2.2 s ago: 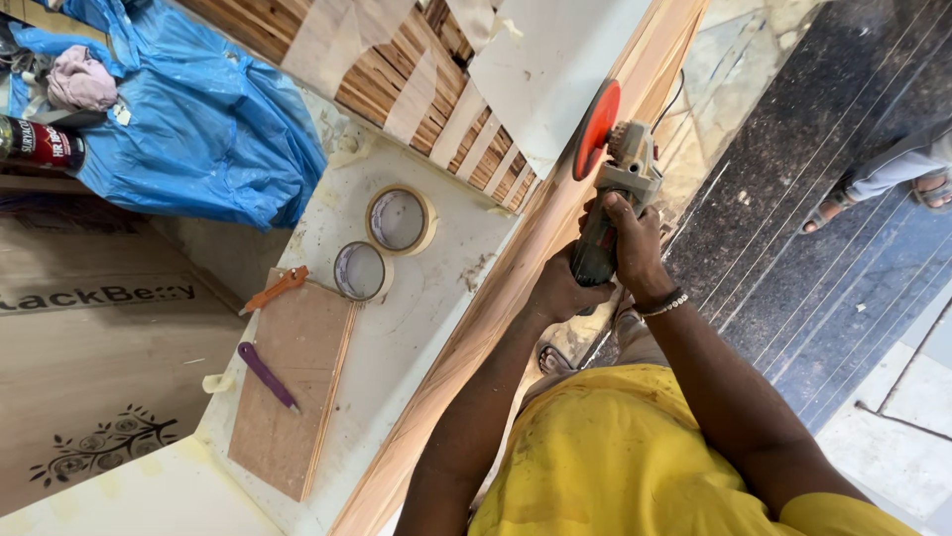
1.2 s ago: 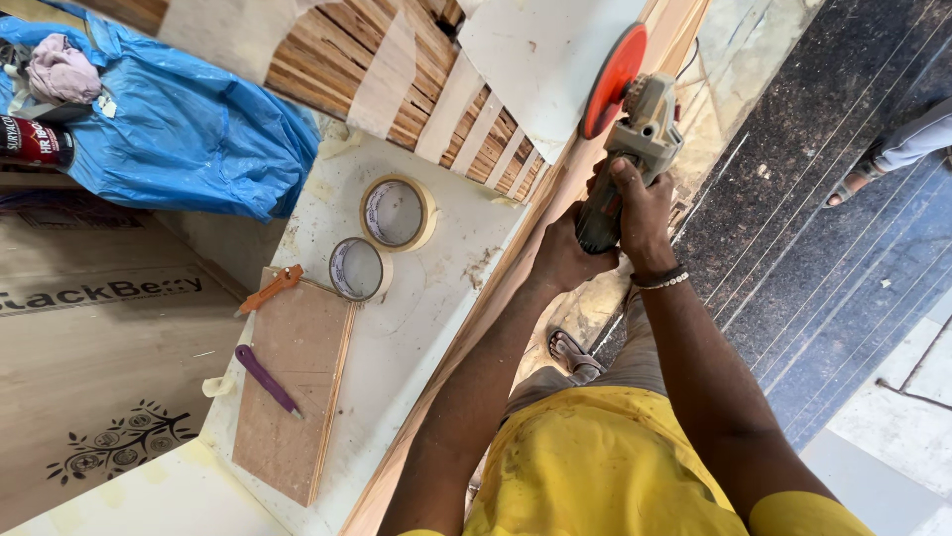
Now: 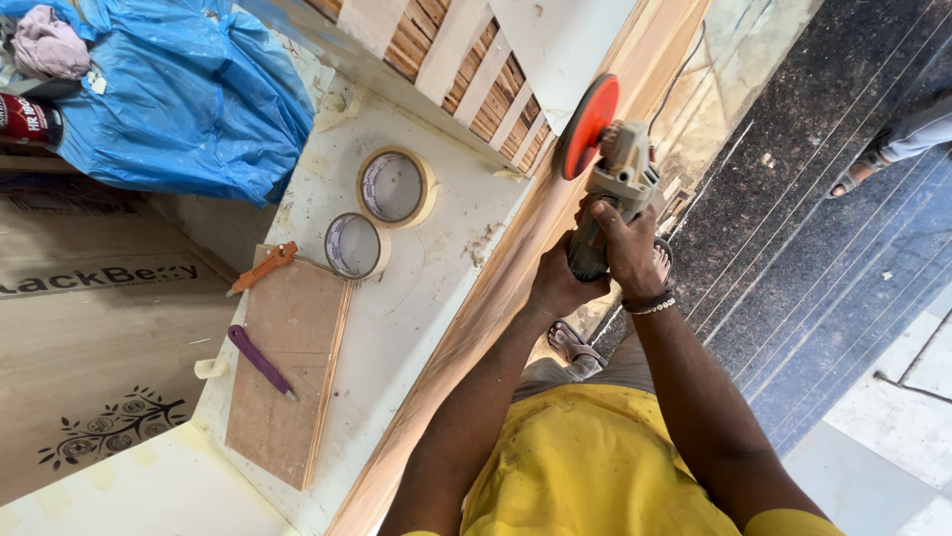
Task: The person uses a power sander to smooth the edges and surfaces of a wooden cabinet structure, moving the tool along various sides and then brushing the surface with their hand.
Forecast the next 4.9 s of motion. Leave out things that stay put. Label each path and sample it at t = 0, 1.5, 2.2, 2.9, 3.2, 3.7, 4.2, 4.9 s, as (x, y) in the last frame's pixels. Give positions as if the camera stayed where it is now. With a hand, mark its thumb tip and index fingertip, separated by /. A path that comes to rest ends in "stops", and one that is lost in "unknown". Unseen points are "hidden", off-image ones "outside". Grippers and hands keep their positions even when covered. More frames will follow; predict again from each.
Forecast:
power sander with red disc: (616, 183) (598, 192) (608, 186) (632, 155) (623, 151) (654, 96) (651, 132) (619, 165)
left hand: (609, 281)/(588, 243) (590, 288)/(574, 254) (597, 282)/(579, 248) (608, 259)/(590, 224) (605, 253)/(587, 217) (625, 215)/(604, 180) (629, 240)/(608, 202) (605, 259)/(586, 226)
right hand: (595, 205)/(599, 190) (577, 216)/(586, 203) (590, 211)/(593, 196) (614, 180)/(617, 166) (604, 171)/(605, 159) (635, 118)/(631, 112) (639, 148)/(634, 138) (603, 177)/(601, 174)

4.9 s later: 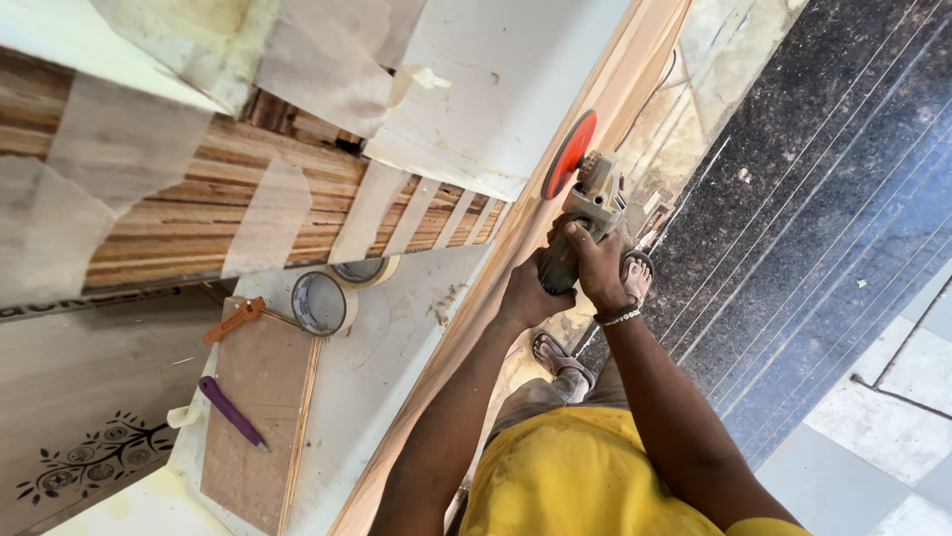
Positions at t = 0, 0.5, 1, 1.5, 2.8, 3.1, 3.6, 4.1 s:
power sander with red disc: (586, 207) (672, 170) (622, 146) (672, 63) outside outside outside outside
left hand: (574, 298)/(556, 263) (642, 274)/(619, 229) (610, 248)/(588, 211) (643, 192)/(619, 157) (686, 125)/(660, 105) (697, 117)/(671, 99) (721, 79)/(689, 61) (751, 45)/(711, 43)
right hand: (568, 223)/(569, 214) (674, 181)/(649, 171) (614, 161)/(600, 159) (662, 78)/(648, 82) (707, 4)/(687, 14) outside/(696, 4) outside outside

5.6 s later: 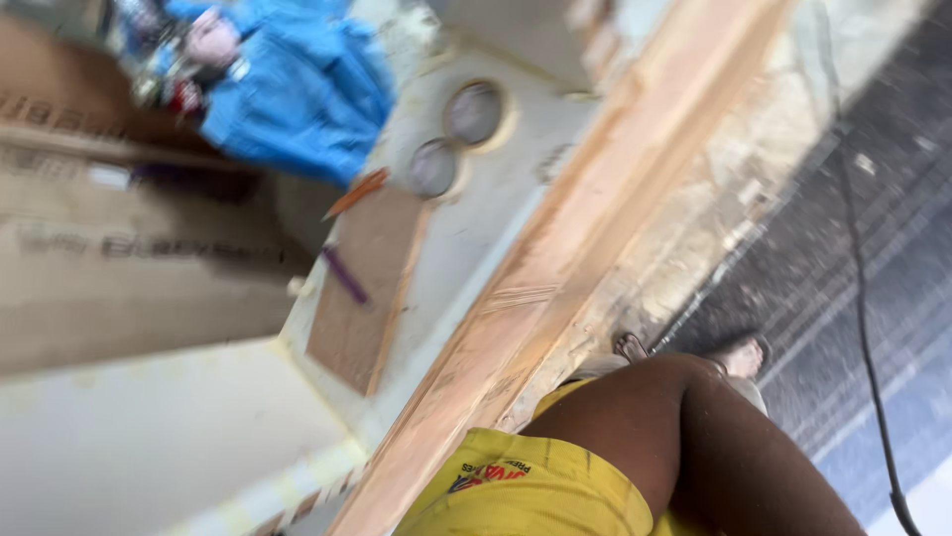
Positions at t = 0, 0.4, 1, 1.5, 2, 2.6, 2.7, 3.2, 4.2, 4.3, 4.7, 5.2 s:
power sander with red disc: hidden outside outside outside (736, 358) (627, 277) (624, 246) (618, 187) (613, 202) (616, 201) (605, 200) (613, 186)
left hand: (898, 510)/outside outside (917, 265)/(867, 261) (858, 466)/(848, 454) (707, 457)/(725, 409) (616, 383)/(610, 329) (616, 351)/(601, 306) (614, 295)/(596, 261) (606, 305)/(586, 271) (609, 304)/(587, 267) (597, 306)/(582, 270) (601, 294)/(587, 260)

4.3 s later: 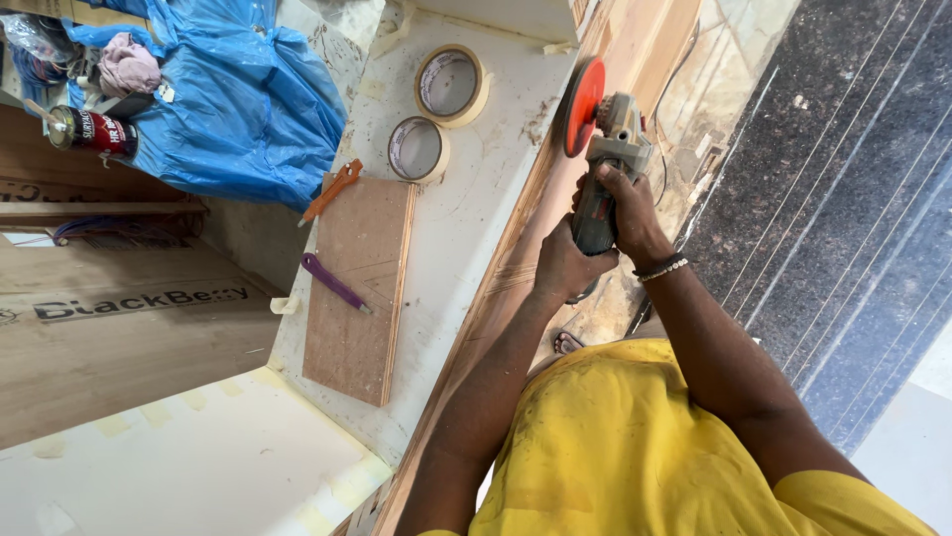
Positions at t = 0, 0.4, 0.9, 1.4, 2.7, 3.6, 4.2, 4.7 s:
power sander with red disc: (608, 153) (598, 154) (605, 138) (593, 180) (580, 179) (588, 165) (570, 238) (567, 198)
left hand: (617, 257)/(587, 227) (607, 261)/(583, 231) (609, 248)/(586, 219) (598, 279)/(576, 249) (587, 280)/(570, 245) (590, 273)/(565, 244) (575, 331)/(556, 302) (571, 301)/(557, 270)
right hand: (601, 166)/(592, 165) (589, 173)/(583, 171) (596, 156)/(587, 156) (585, 196)/(578, 191) (568, 199)/(566, 190) (576, 187)/(569, 182) (559, 254)/(557, 242) (552, 221)/(551, 209)

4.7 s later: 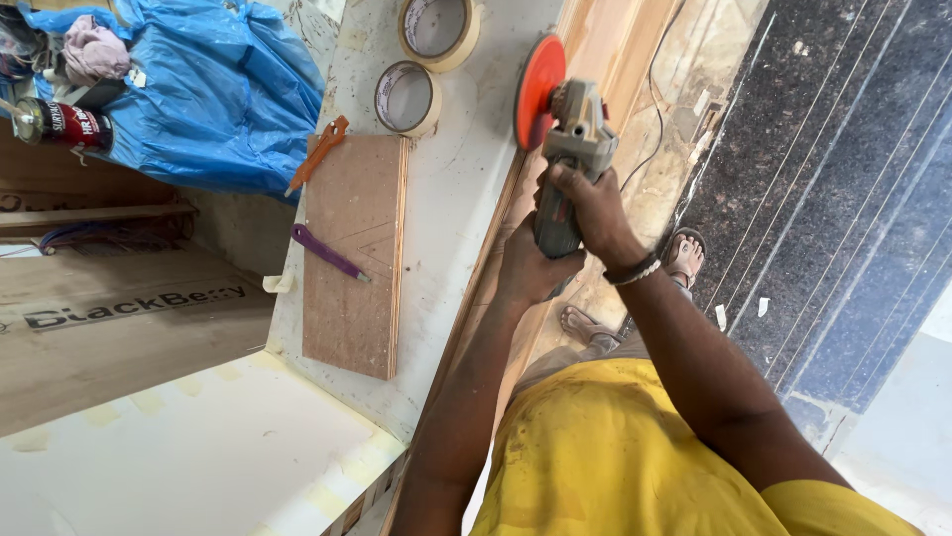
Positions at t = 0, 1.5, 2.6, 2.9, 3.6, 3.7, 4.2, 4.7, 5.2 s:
power sander with red disc: (570, 146) (546, 243) (543, 278) (566, 197) (520, 292) (518, 304) (554, 242) (518, 283) (511, 327)
left hand: (581, 257)/(563, 226) (565, 330)/(546, 300) (556, 364)/(538, 336) (571, 305)/(546, 273) (533, 377)/(519, 339) (531, 390)/(517, 353) (560, 342)/(537, 310) (532, 375)/(519, 338) (529, 412)/(513, 373)
right hand: (556, 170)/(553, 160) (534, 264)/(532, 248) (535, 290)/(533, 278) (556, 220)/(551, 208) (509, 315)/(507, 298) (507, 324)/(506, 311) (545, 265)/(539, 251) (503, 309)/(504, 292) (502, 347)/(502, 329)

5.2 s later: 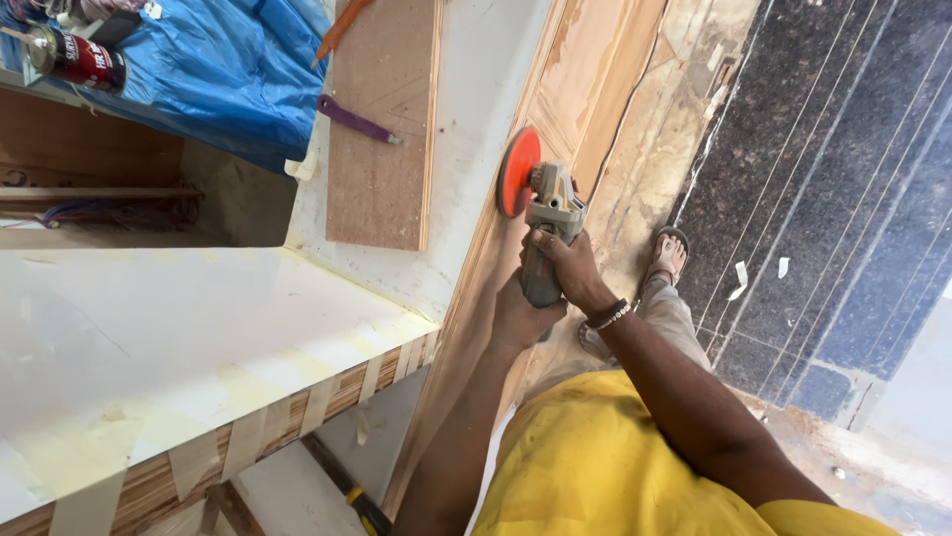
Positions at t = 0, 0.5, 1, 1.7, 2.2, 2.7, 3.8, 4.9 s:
power sander with red disc: (546, 217) (580, 90) (589, 191) (621, 72) (588, 160) (600, 75) (613, 127) (549, 229)
left hand: (567, 305)/(548, 272) (591, 209)/(563, 182) (599, 280)/(573, 250) (620, 176)/(589, 148) (599, 243)/(570, 223) (606, 171)/(581, 148) (624, 225)/(589, 192) (570, 317)/(548, 288)
right hand: (538, 236)/(535, 226) (571, 111)/(567, 107) (581, 206)/(576, 196) (605, 78)/(593, 90) (578, 164)/(574, 162) (590, 85)/(582, 92) (602, 135)/(593, 135) (538, 250)/(539, 237)

